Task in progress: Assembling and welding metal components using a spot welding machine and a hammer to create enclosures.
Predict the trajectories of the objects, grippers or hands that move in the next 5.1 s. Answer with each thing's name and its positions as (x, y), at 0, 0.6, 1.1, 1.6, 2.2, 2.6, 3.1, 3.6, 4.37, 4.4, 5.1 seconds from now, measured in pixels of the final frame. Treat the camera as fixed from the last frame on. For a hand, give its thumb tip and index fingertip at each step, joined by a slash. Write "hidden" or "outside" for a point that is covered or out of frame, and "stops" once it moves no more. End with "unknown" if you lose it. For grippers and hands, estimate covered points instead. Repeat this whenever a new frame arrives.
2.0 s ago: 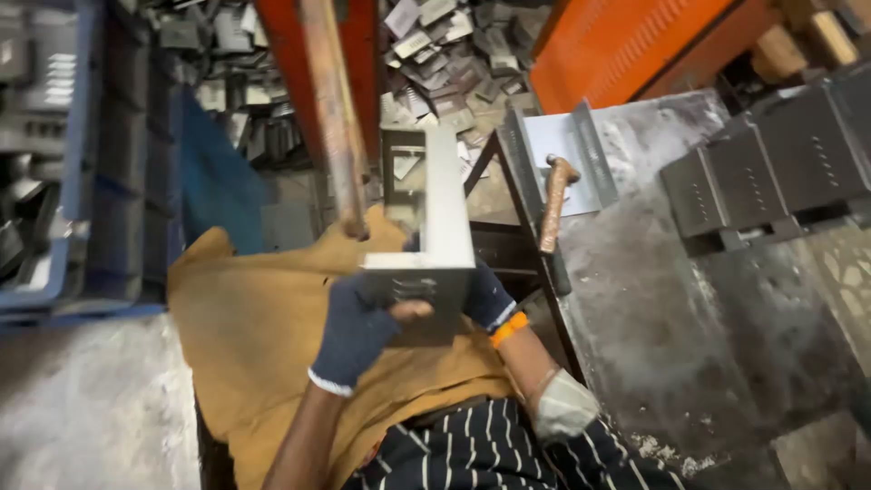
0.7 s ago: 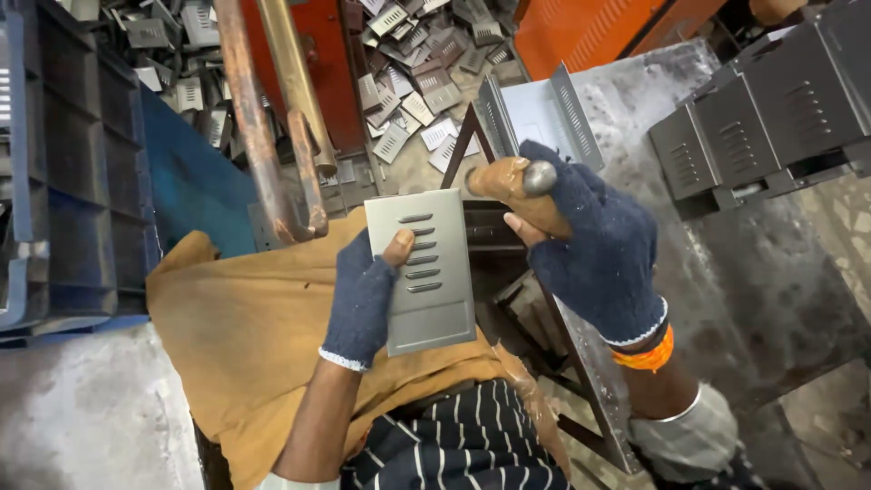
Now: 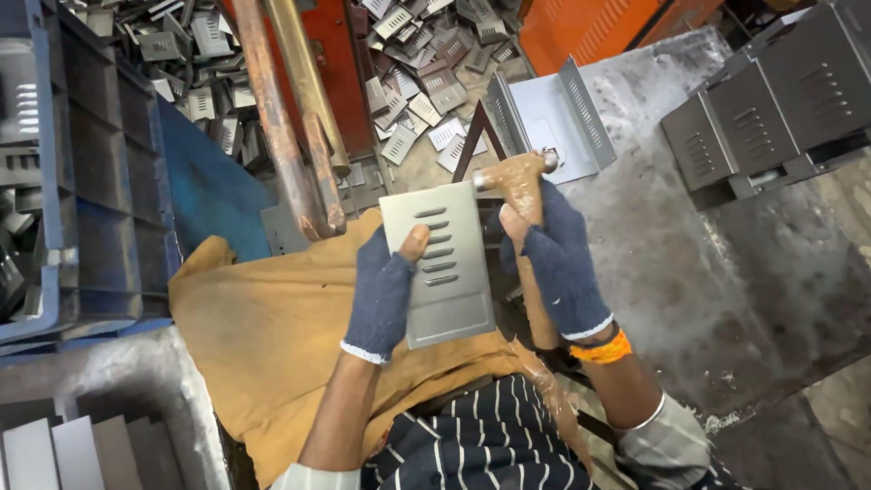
louvered sheet-metal enclosure: (437, 263) (445, 236) (450, 188) (446, 222) (413, 297) (418, 203) (425, 169) (427, 169) (419, 230) (406, 246) (357, 291)
brown-handled ball-peen hammer: (525, 231) (543, 248) (551, 291) (571, 172) (555, 187) stops
left hand: (422, 229)/(431, 223) (448, 221)/(443, 201) (458, 211)/(445, 191) (443, 240)/(444, 229) (342, 310)/(375, 309) (339, 256)/(283, 192) (352, 236)/(298, 149) (346, 235)/(311, 152) (212, 289)/(268, 238) (210, 301)/(259, 252) (254, 292)/(277, 323)
right hand: (508, 215)/(506, 204) (520, 239)/(524, 214) (538, 273)/(547, 241) (563, 187)/(581, 151) (447, 222)/(437, 215) (372, 189)/(412, 210) (374, 160)/(410, 180) (375, 158)/(408, 176) (364, 220)/(412, 236) (370, 227)/(418, 245) (456, 251)/(445, 242)

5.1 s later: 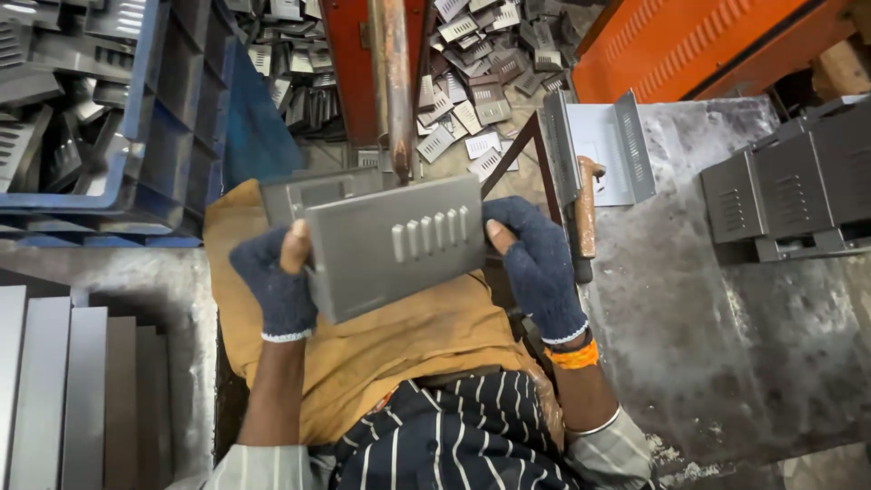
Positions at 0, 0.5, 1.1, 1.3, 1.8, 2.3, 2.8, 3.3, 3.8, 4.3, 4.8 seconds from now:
louvered sheet-metal enclosure: (388, 242) (313, 152) (315, 149) (316, 145) (322, 139) (333, 116) (357, 114) (344, 218) (552, 309) (685, 286) (656, 261)
left hand: (289, 219)/(300, 256) (366, 137)/(332, 151) (366, 142)/(347, 138) (367, 146)/(349, 139) (367, 144)/(350, 133) (383, 129)/(357, 116) (400, 127)/(378, 119) (409, 221)/(391, 220) (659, 331)/(630, 326) (643, 306)/(657, 287) (563, 258)/(569, 250)
right hand: (492, 227)/(483, 216) (410, 199)/(424, 125) (403, 197)/(439, 119) (404, 197)/(436, 122) (406, 197)/(429, 130) (444, 160)/(451, 113) (485, 152)/(457, 119) (465, 245)/(477, 158) (707, 253)/(676, 293) (643, 285)/(656, 280) (630, 244)/(635, 243)

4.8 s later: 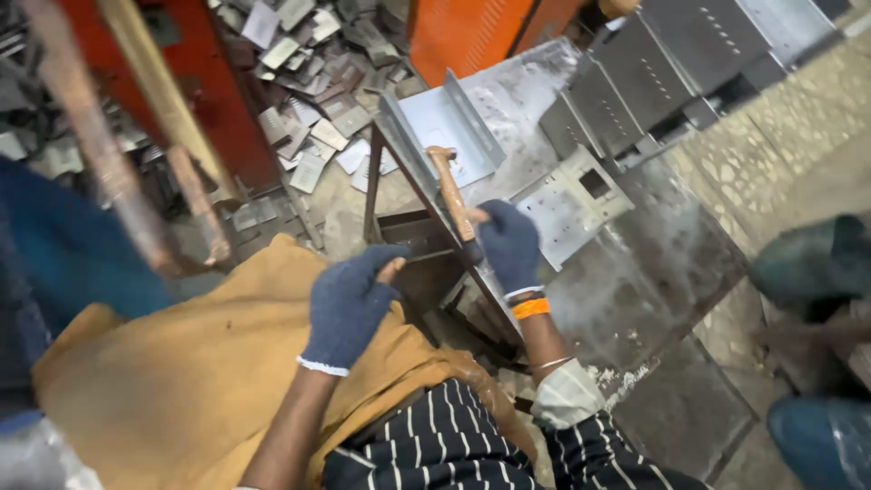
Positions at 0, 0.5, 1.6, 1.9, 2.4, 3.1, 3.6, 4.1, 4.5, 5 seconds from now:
left hand: (400, 266)/(404, 253) outside outside outside outside outside outside outside outside outside
right hand: (475, 212)/(481, 208) (110, 374)/(67, 380) outside outside (96, 376)/(107, 328) (160, 359)/(164, 323) (163, 367)/(171, 322) (130, 378)/(152, 341) (111, 387)/(150, 360) outside

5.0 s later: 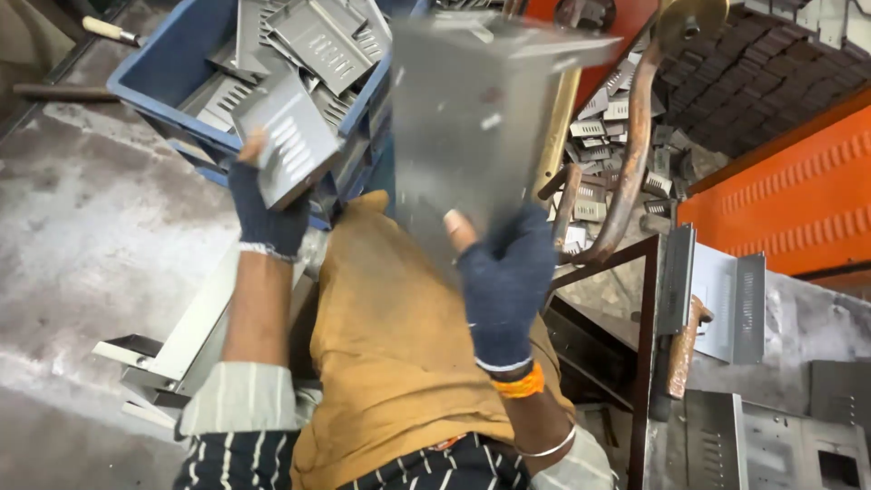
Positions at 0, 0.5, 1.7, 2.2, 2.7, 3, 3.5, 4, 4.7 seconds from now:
bent perforated sheet-metal chassis: (476, 143) (846, 216) (629, 254) (628, 243) (669, 205) (674, 201) (677, 199) (669, 215) (640, 234)
small louvered metal end plate: (288, 139) (415, 222) (515, 264) (525, 243) (562, 206) (569, 197) (569, 196) (563, 208) (560, 310)
left hand: (267, 135)/(284, 130) (400, 213)/(438, 209) (501, 200)/(532, 218) (544, 258)/(515, 201) (585, 248)/(540, 155) (588, 243)/(547, 146) (589, 241)/(545, 146) (580, 250)/(545, 160) (516, 236)/(540, 211)
right hand: (453, 217)/(491, 225) (859, 270)/(870, 232) (606, 306)/(619, 281) (617, 300)/(623, 270) (644, 253)/(654, 226) (647, 250)/(657, 226) (649, 245)/(661, 221) (635, 257)/(658, 234) (673, 293)/(648, 266)

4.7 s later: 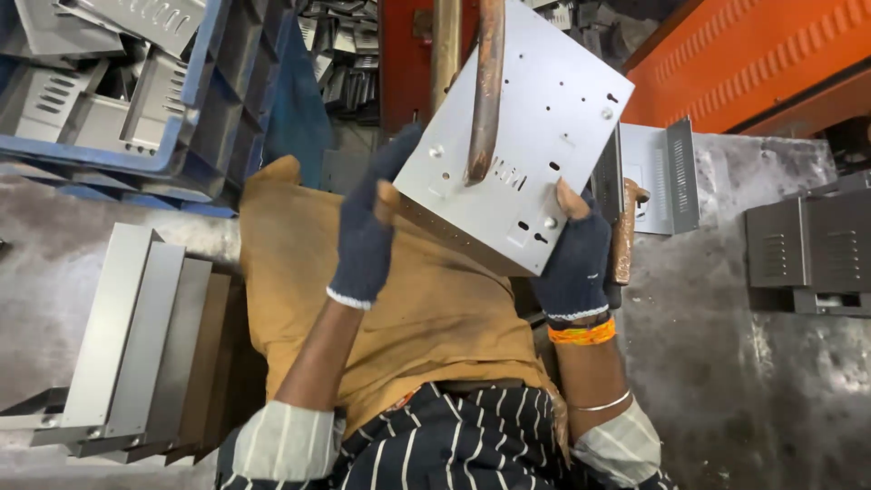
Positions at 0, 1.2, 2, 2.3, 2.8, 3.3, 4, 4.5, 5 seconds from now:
bent perforated sheet-metal chassis: (514, 136) (547, 107) (515, 77) (508, 70) (493, 83) (465, 80) (541, 84) (532, 97) (523, 207)
small louvered metal end plate: (456, 242) (498, 220) (528, 190) (510, 196) (477, 205) (495, 205) (522, 205) (508, 212) (501, 274)
left hand: (373, 178)/(404, 142) (435, 176)/(445, 156) (480, 194)/(459, 136) (480, 201)/(451, 149) (414, 206)/(402, 142) (381, 204)/(369, 153) (485, 211)/(456, 137) (471, 204)/(416, 159) (510, 288)/(503, 268)
right hand: (566, 189)/(541, 167) (584, 146)/(580, 116) (575, 86)/(556, 75) (565, 85)/(548, 67) (547, 109)/(538, 77) (521, 109)/(511, 79) (593, 117)/(580, 93) (588, 136)/(572, 129) (529, 226)/(543, 201)

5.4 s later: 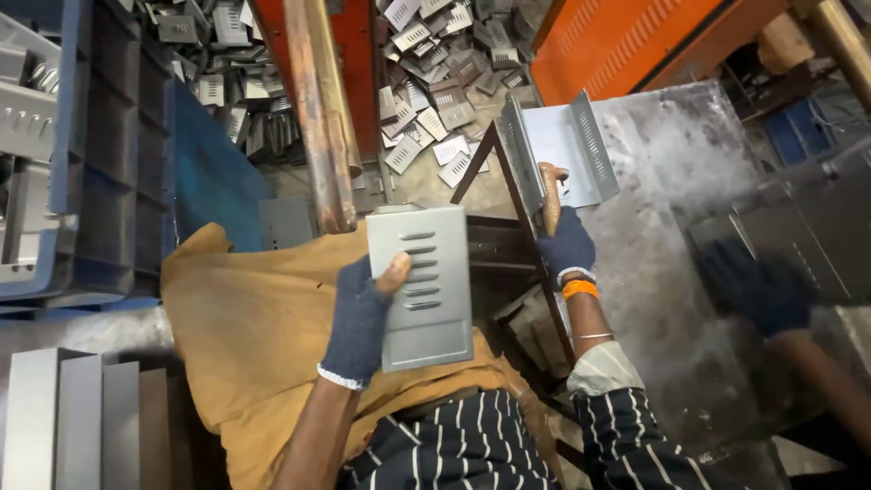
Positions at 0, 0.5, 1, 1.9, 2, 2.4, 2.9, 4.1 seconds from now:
brown-handled ball-peen hammer: (551, 204) (559, 265) (534, 265) (543, 210) stops
bent perforated sheet-metal chassis: (435, 265) (438, 258) (436, 257) (436, 261) (423, 274) (426, 212) (433, 191) (404, 268)
small louvered metal end plate: (421, 287) (425, 277) (422, 273) (394, 327) (375, 335) (319, 230) (325, 217) (301, 295)
left hand: (408, 260)/(419, 261) (408, 247)/(421, 243) (412, 248)/(424, 242) (370, 306)/(384, 305) (355, 315)/(364, 310) (339, 251)/(298, 182) (343, 245)/(308, 152) (192, 290)/(244, 244)
right hand: (538, 238)/(558, 220) (557, 258)/(546, 243) (504, 257)/(515, 229) (498, 208)/(499, 186) (437, 256)/(428, 256) (383, 183)/(423, 211) (375, 174)/(409, 197) (375, 228)/(412, 257)

